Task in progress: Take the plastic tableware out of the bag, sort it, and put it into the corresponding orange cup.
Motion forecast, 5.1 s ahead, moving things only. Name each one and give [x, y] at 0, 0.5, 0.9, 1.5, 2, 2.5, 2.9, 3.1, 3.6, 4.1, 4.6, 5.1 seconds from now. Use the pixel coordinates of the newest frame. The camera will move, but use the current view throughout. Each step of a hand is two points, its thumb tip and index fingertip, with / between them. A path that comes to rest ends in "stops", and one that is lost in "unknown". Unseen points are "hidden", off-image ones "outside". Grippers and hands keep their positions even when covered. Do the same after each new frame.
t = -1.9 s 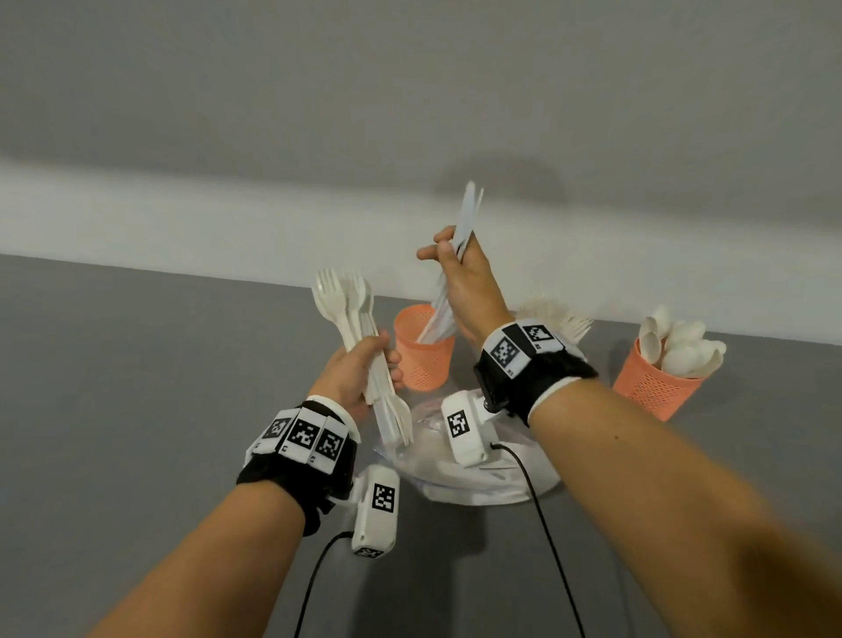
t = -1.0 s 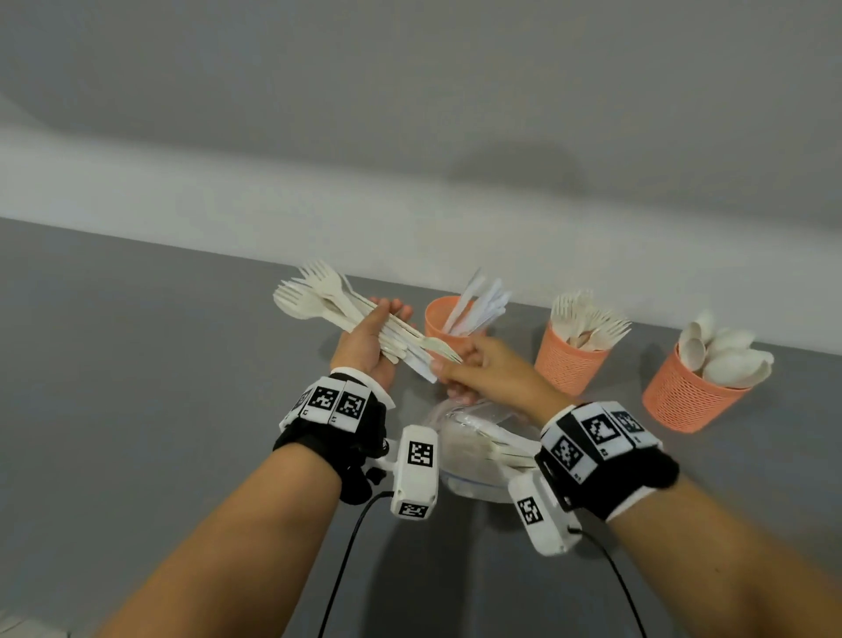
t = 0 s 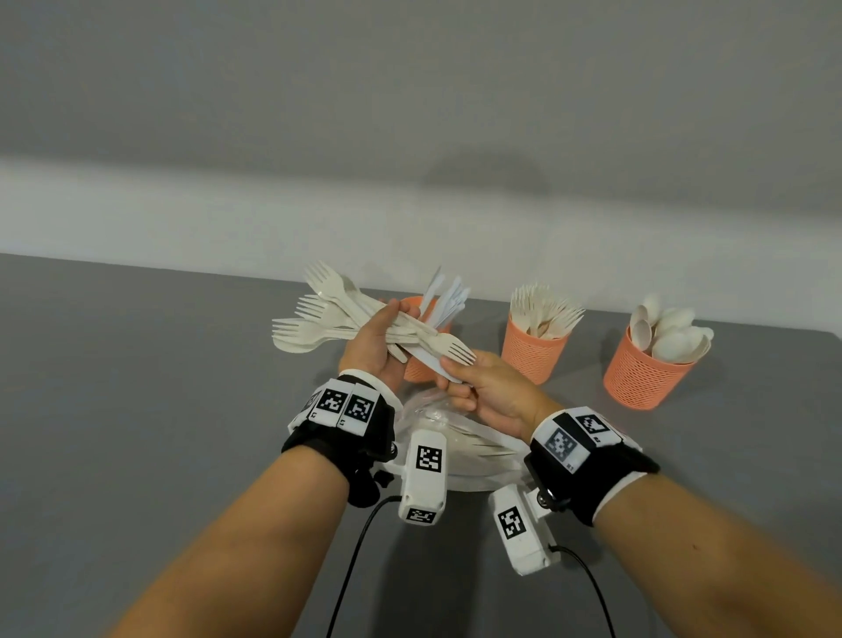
bunch of cream plastic forks: [366, 325] [366, 344] [363, 345] [426, 326] [381, 322] [309, 334] [339, 349] [341, 356] [340, 344] [371, 329] [421, 330] [464, 335]
bunch of white plastic knives: [430, 360] [449, 379] [449, 373] [449, 402] [463, 402] [456, 391] [442, 255] [420, 248] [433, 305] hidden hidden hidden
cream plastic spoon: hidden hidden hidden hidden hidden hidden [313, 338] [316, 340] [317, 334] [347, 324] [398, 328] [442, 334]
left hand: [404, 304]/[413, 309] [391, 320]/[393, 328] [377, 321]/[389, 328] [467, 329]/[453, 323] [413, 298]/[429, 307] [338, 311]/[348, 316] [372, 345]/[375, 352] [375, 355]/[379, 362] [371, 340]/[371, 347] [400, 322]/[406, 329] [457, 336]/[457, 339] [489, 356]/[492, 349]
right hand: [440, 360]/[430, 361] [464, 386]/[456, 389] [473, 354]/[460, 358] [464, 284]/[465, 296] [417, 396]/[425, 340] [451, 393]/[451, 414] [428, 265]/[420, 259] [409, 255]/[403, 253] [409, 270]/[403, 284] [411, 252]/[414, 258] [491, 250]/[483, 248] [465, 324]/[465, 331]

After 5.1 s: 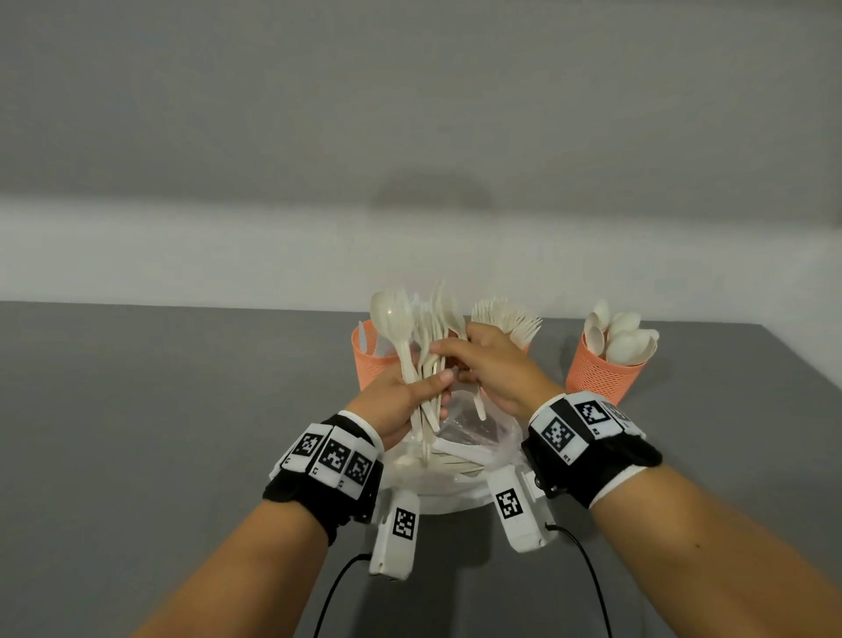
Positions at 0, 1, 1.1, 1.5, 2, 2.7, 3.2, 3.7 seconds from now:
bunch of cream plastic forks: [428, 355] [489, 360] [503, 352] [488, 340] [508, 332] [526, 271] [518, 285] [513, 309]
cream plastic spoon: [407, 355] [427, 354] [424, 354] [446, 342] [466, 332] [417, 299] [417, 302] [421, 305]
left hand: [454, 374]/[457, 367] [466, 359]/[491, 368] [460, 357]/[484, 365] [470, 360]/[466, 376] [477, 333]/[493, 349] [425, 299]/[443, 309] [426, 300]/[441, 309] [433, 301]/[446, 309]
right hand: [428, 344]/[428, 351] [482, 320]/[477, 334] [494, 307]/[495, 319] [445, 319]/[459, 312] [482, 303]/[490, 300] [496, 264]/[511, 258] [494, 284]/[515, 261] [511, 283]/[513, 294]

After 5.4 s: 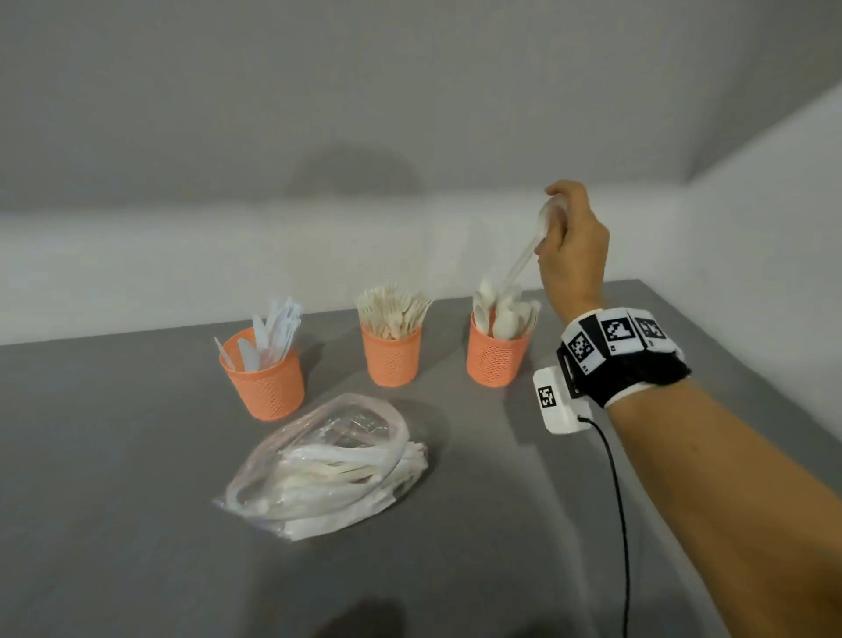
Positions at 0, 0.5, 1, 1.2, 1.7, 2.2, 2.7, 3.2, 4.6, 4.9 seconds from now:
clear plastic zip bag: [329, 467] [329, 467] [329, 467] [333, 487] [333, 496] [341, 497] [351, 477] [347, 479] [356, 487] [356, 487]
bunch of cream cutlery with spoons: hidden hidden hidden hidden [341, 478] [345, 464] [379, 422] [470, 371] [271, 429] [272, 434]

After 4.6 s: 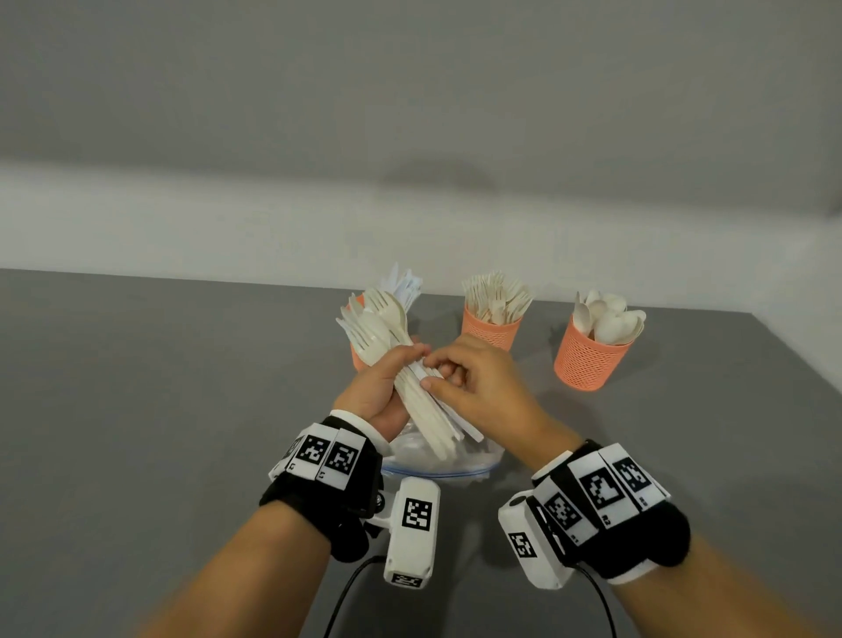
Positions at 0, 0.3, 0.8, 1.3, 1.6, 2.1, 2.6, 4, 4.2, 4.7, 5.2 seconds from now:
bunch of cream cutlery with spoons: [404, 372] [406, 375] [406, 380] [402, 370] [394, 358] [331, 347] [287, 336] [311, 333] [321, 336] [335, 340] [339, 351]
few white plastic knives: hidden hidden [429, 343] [443, 343] [438, 354] [410, 372] [409, 266] hidden hidden hidden hidden
left hand: [430, 347]/[433, 346] [435, 350]/[441, 348] [434, 362]/[442, 347] [435, 360]/[442, 344] [428, 347]/[427, 342] [362, 325]/[368, 326] [316, 315]/[308, 317] [338, 312]/[327, 304] [350, 318]/[338, 312] [365, 333]/[346, 318] [353, 328]/[348, 330]
right hand: [421, 375]/[420, 360] [432, 360]/[434, 370] [443, 364]/[453, 382] [426, 378]/[440, 374] [442, 400]/[438, 379] [418, 391]/[424, 403] [397, 268]/[388, 264] [365, 348]/[352, 362] [377, 352]/[363, 370] [394, 365]/[378, 377] [412, 386]/[399, 398]

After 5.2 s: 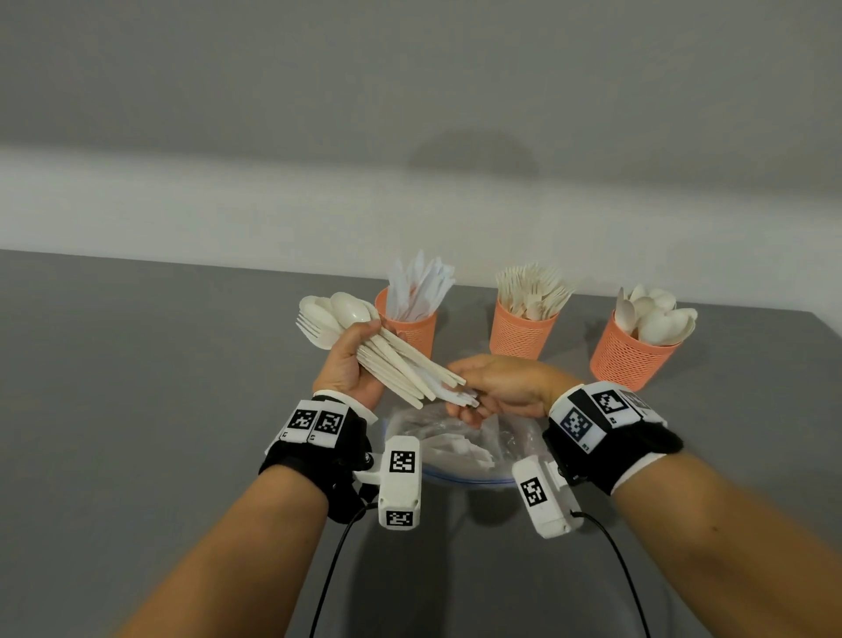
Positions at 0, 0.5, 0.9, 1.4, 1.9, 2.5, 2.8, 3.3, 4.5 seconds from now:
bunch of cream cutlery with spoons: [368, 346] [364, 349] [352, 359] [338, 355] [392, 369] [350, 347] [327, 311] [335, 323] [332, 316]
bunch of white plastic knives: [441, 388] [458, 395] [450, 377] [432, 381] [431, 352] [451, 265] [392, 313] [402, 345] [435, 252]
left hand: [383, 322]/[379, 325] [375, 318]/[377, 319] [356, 333]/[352, 340] [338, 329]/[336, 334] [420, 339]/[420, 348] [369, 330]/[363, 331] [344, 268]/[350, 278] [350, 278]/[376, 290] [344, 279]/[344, 286]
right hand: [443, 385]/[429, 397] [443, 394]/[441, 407] [449, 381]/[449, 400] [433, 415]/[441, 415] [426, 383]/[421, 367] [436, 288]/[426, 280] [388, 332]/[374, 342] [380, 342]/[369, 359] [426, 229]/[427, 232]

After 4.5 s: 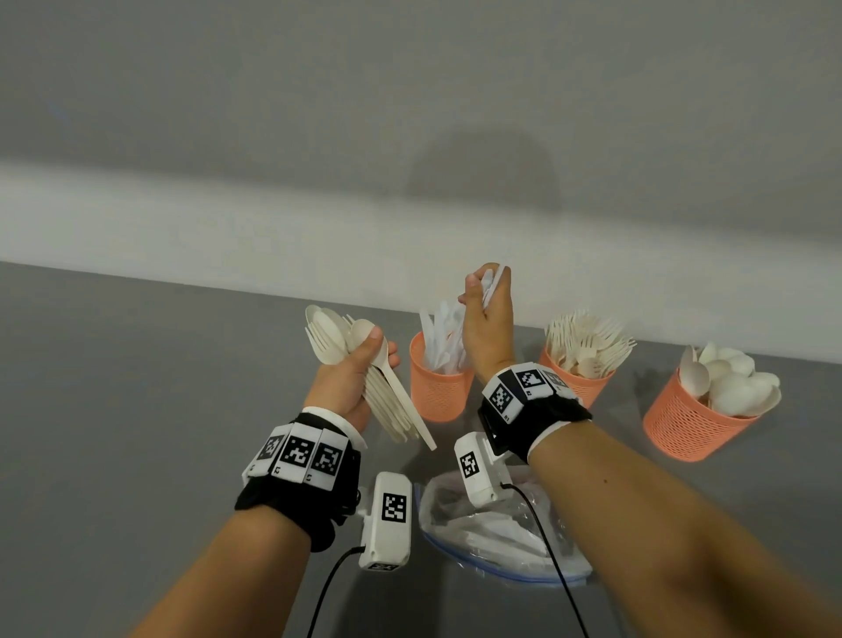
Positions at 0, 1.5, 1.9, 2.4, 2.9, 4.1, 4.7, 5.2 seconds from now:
bunch of cream cutlery with spoons: [366, 371] [444, 382] [480, 407] [483, 408] [487, 404] [481, 380] [474, 355] [486, 356]
bunch of cream plastic forks: hidden hidden hidden [542, 382] [543, 380] [699, 295] [608, 305] [629, 319]
left hand: [380, 328]/[380, 337] [468, 357]/[476, 367] [514, 393]/[528, 385] [521, 404]/[528, 391] [528, 424]/[537, 382] [505, 381]/[496, 371] [497, 350]/[496, 340] [508, 351]/[504, 344]
right hand: [473, 275]/[474, 277] [454, 422]/[450, 442] [486, 376]/[492, 378] [494, 361]/[505, 358] [484, 379]/[491, 363] [689, 273]/[683, 257] [595, 291]/[588, 281] [624, 281]/[624, 290]

